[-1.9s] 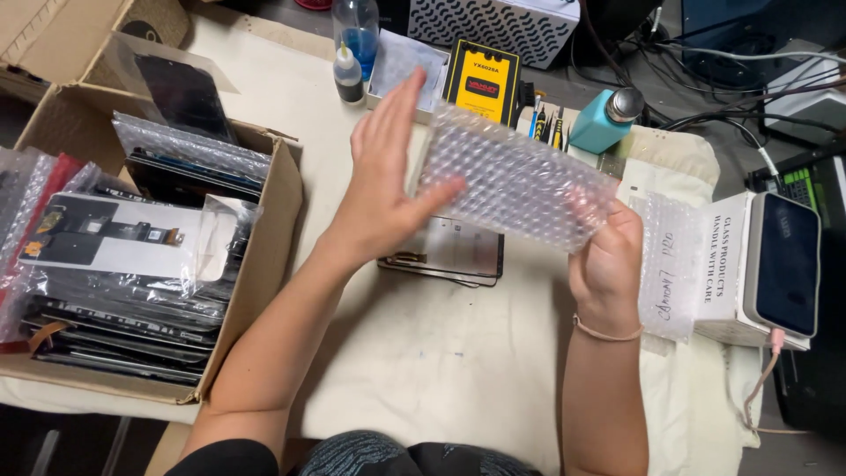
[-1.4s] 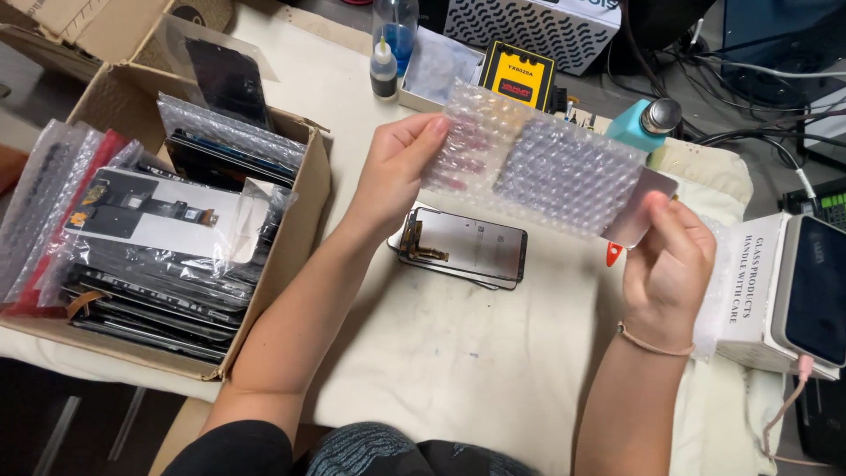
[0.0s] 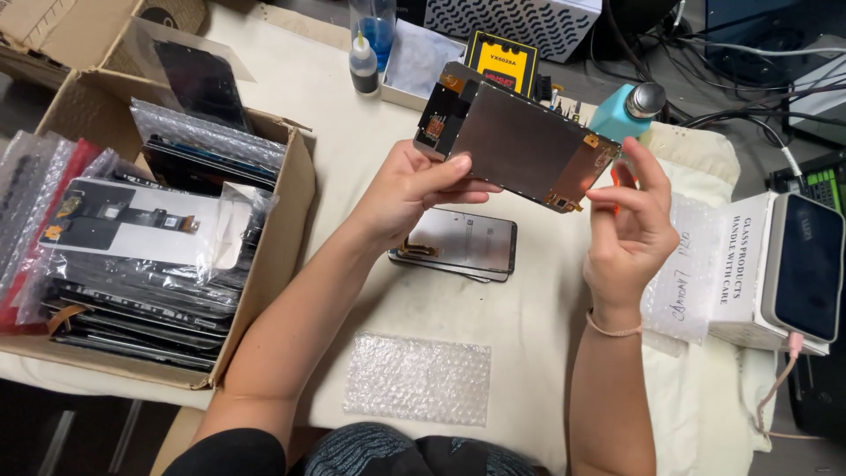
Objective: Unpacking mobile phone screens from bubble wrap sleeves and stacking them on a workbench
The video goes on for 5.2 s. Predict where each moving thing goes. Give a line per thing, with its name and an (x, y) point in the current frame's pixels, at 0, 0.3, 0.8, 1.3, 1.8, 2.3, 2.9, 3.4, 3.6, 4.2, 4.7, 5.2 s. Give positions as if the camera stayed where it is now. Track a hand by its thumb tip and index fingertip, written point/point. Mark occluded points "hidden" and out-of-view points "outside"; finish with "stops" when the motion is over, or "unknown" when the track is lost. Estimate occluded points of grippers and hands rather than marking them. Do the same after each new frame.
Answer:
small LCD panel with grey metal back: (533, 148) (532, 157) (485, 169) (499, 215) (511, 227) (578, 229) (593, 150) (612, 148) (619, 159) (516, 235) (488, 242) (458, 233)
black-backed phone screen with orange connector: (496, 132) (499, 143) (496, 132) (515, 188) (510, 197) (462, 143) (470, 148) (482, 151) (480, 150) (515, 210) (502, 231) (464, 227)
left hand: (464, 169)/(477, 167) (480, 177)/(491, 171) (451, 140)/(466, 133) (505, 186)/(550, 181) (499, 187)/(534, 197) (416, 115)/(496, 133) (475, 185)/(483, 152) (481, 190)/(498, 154) (475, 189)/(495, 152) (509, 192)/(538, 227) (506, 252)/(513, 259) (429, 228)/(419, 198)
right hand: (597, 190)/(590, 194) (592, 207)/(624, 165) (505, 225)/(515, 215) (481, 233)/(557, 157) (513, 229)/(571, 202) (621, 237)/(646, 232) (628, 226)/(604, 220) (639, 232)/(624, 222) (662, 197)/(663, 207) (533, 209)/(547, 182) (513, 210)/(574, 148) (493, 237)/(519, 229)

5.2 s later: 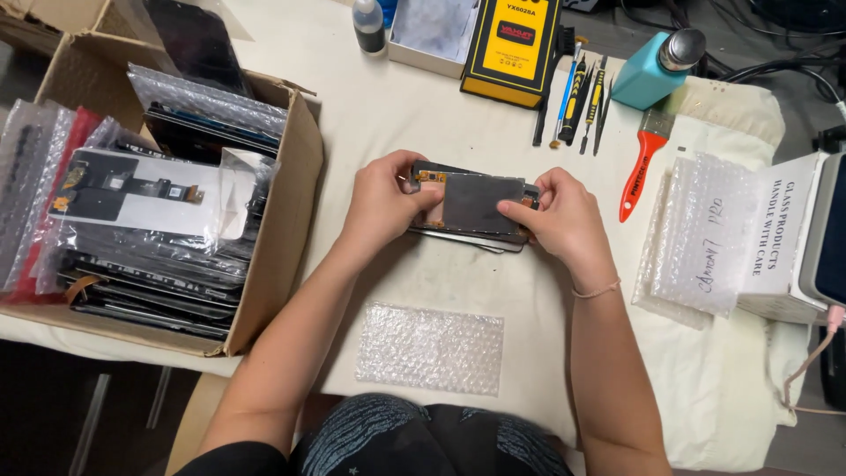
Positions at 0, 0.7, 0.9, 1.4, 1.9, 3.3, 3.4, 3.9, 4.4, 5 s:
plain bubble wrap sleeve: (431, 350) (437, 352) (452, 340) (716, 220) (713, 231) stops
black-backed phone screen with orange connector: (476, 198) (484, 215) (480, 213) stops
clear plastic sleeve: (159, 196) (159, 196) (159, 196) (159, 196) (159, 196) (495, 252) (477, 251) (484, 297) (490, 300) (501, 299)
grey-backed phone screen with black flex cable: (136, 193) (136, 193) (136, 193) (136, 193) (136, 193) (487, 272) (475, 268) (485, 297) (493, 304) (522, 301)
left hand: (438, 200)/(428, 168) (456, 252)/(470, 190) (452, 252)/(469, 187) (461, 249)/(464, 164) (230, 199)/(203, 145) (496, 325)/(486, 210) (480, 283)/(483, 228) (475, 303)/(485, 287) (475, 306)/(497, 293) (490, 331)/(493, 259)
right hand: (506, 209)/(534, 200) (445, 402)/(432, 320) (460, 379)/(453, 325) (672, 228)/(711, 242) (569, 226)/(608, 193) (516, 284)/(517, 275) (513, 283)/(512, 275) (515, 318)/(533, 279) (534, 334)/(530, 332) (550, 304)/(551, 304)

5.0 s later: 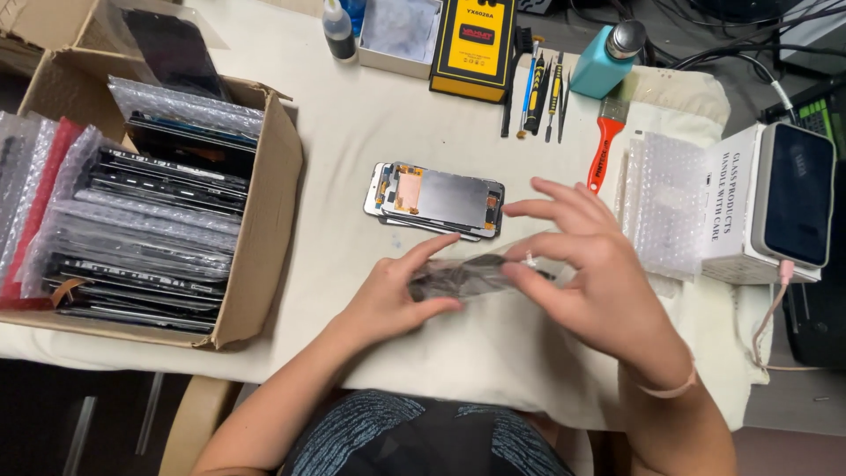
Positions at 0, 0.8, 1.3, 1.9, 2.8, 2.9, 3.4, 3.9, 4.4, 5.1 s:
clear plastic sleeve: (469, 279) (441, 285) (441, 285) (441, 285) (495, 280) (495, 279) (484, 288) (644, 244) (661, 200) (676, 187)
grey-backed phone screen with black flex cable: (486, 275) (505, 221) (459, 175) (440, 191) stops
left hand: (459, 307)/(457, 238) (396, 153)/(462, 163) (403, 185)/(390, 157) (406, 194)/(371, 146) (444, 315)/(450, 272) (444, 313)/(451, 268) (442, 319)/(440, 263) (445, 337)/(435, 253) stops
right hand: (505, 268)/(507, 269) (526, 268)/(534, 286) (517, 198)/(507, 199) (520, 210)/(535, 205) (433, 315)/(435, 271) (456, 309)/(461, 265) (513, 282)/(539, 230) (647, 238)/(663, 234) (627, 220)/(665, 203) (635, 205)/(682, 180)

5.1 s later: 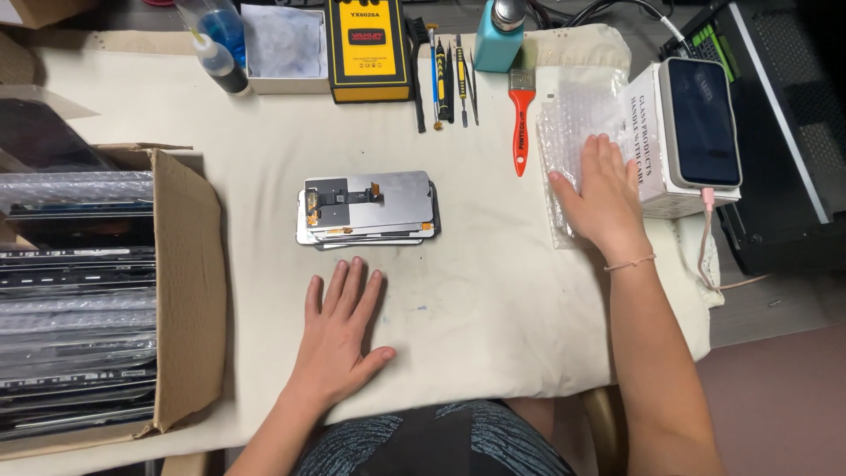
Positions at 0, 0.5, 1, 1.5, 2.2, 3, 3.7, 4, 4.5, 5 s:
clear plastic sleeve: (588, 145) (575, 159) stops
clear plastic sleeve: (40, 130) (40, 130) (54, 138) (391, 240) (497, 260) (466, 258) (440, 234) (453, 252) (255, 164) (424, 387)
phone screen with long orange flex cable: (42, 139) (42, 139) (50, 144) (387, 263) (466, 269) (477, 251) (459, 227) (481, 235) (570, 182) (475, 209)
left hand: (397, 350)/(379, 273) (71, 221)/(52, 187) (17, 138)/outside (367, 276)/(349, 225) (448, 283)/(457, 269) (433, 299)/(425, 235) (411, 272)/(395, 271) (408, 298)/(416, 258) (248, 236)/(245, 196) (374, 343)/(389, 283)
right hand: (555, 172)/(593, 137) (359, 245)/(364, 196) (351, 251)/(345, 228) (422, 243)/(421, 229) (475, 263)/(458, 253) (506, 238)/(506, 233) (523, 223)/(523, 231) (542, 223)/(533, 223) (575, 251)/(590, 208) (512, 222)/(510, 221)

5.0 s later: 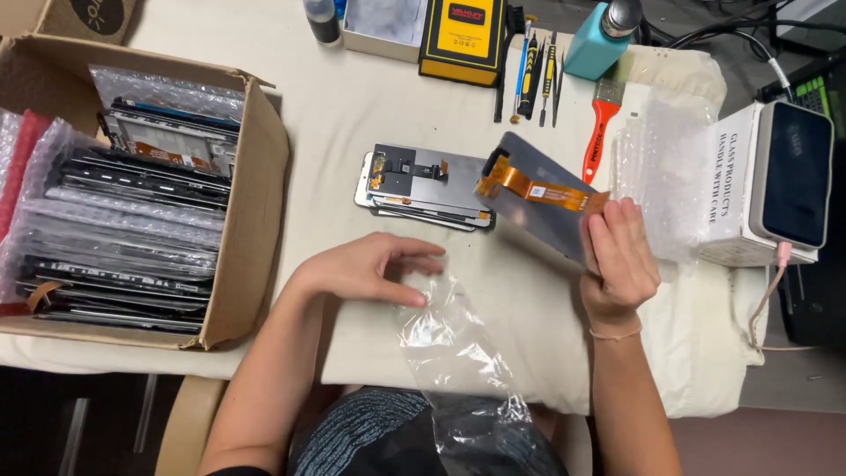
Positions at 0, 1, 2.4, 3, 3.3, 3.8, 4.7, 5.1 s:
clear plastic sleeve: (456, 364) (453, 371) (696, 178) (671, 182) stops
phone screen with long orange flex cable: (549, 201) (431, 178) (450, 191) stops
bubble wrap sleeve with white label: hidden hidden hidden hidden hidden (208, 95) (209, 113) (148, 52)
black framed phone screen with stickers: hidden hidden hidden hidden hidden hidden (211, 116) (143, 52)
left hand: (424, 307)/(445, 254) (377, 182)/(362, 173) (731, 173)/(728, 137) (713, 127)/(708, 48) (264, 27)/(237, 46) (212, 82)/(192, 91) (213, 129)/(199, 89) (130, 40)/(129, 43)
right hand: (586, 222)/(587, 220) (521, 200)/(493, 170) (701, 231)/(672, 255) (691, 283)/(673, 297) (571, 263)/(557, 275) (514, 266)/(506, 277) (490, 262)/(484, 277) (515, 232)/(506, 253)

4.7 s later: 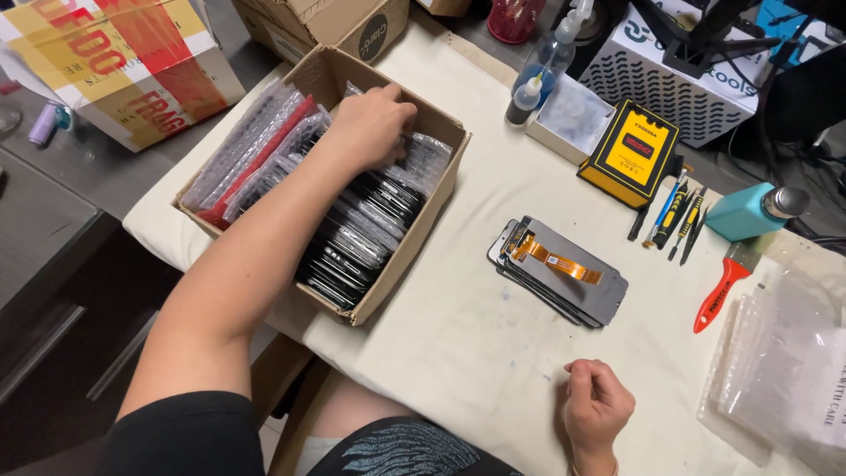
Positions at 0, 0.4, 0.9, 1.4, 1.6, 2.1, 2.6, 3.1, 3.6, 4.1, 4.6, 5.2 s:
bubble wrap sleeve with white label: (403, 143) (447, 107) (685, 263) (618, 249) (619, 260) (590, 226) (564, 382) stops
black framed phone screen with stickers: (403, 145) (444, 105) (673, 268) (614, 249) (619, 261) (754, 285) (757, 270) (672, 249) (654, 252) (641, 273) (645, 283) (571, 279)
left hand: (400, 155)/(405, 124) (438, 95)/(442, 98) (643, 333)/(740, 204) (565, 268)/(668, 203) (570, 276)/(669, 226) (543, 258)/(614, 178) (655, 255)/(656, 252) (620, 208)/(639, 205) (610, 201)/(621, 203) (607, 222)/(621, 219) (617, 229)/(629, 226) (545, 240)/(533, 248)
right hand: (583, 363)/(570, 375) (634, 349)/(616, 364) (764, 285)/(822, 300) (699, 292)/(695, 282) (661, 291)/(671, 276) (843, 318)/(842, 331) (834, 322)/(830, 315) (737, 298)/(729, 287) (730, 307)/(725, 289) (723, 295)/(727, 284) (727, 302)/(732, 294) (624, 290)/(618, 280)

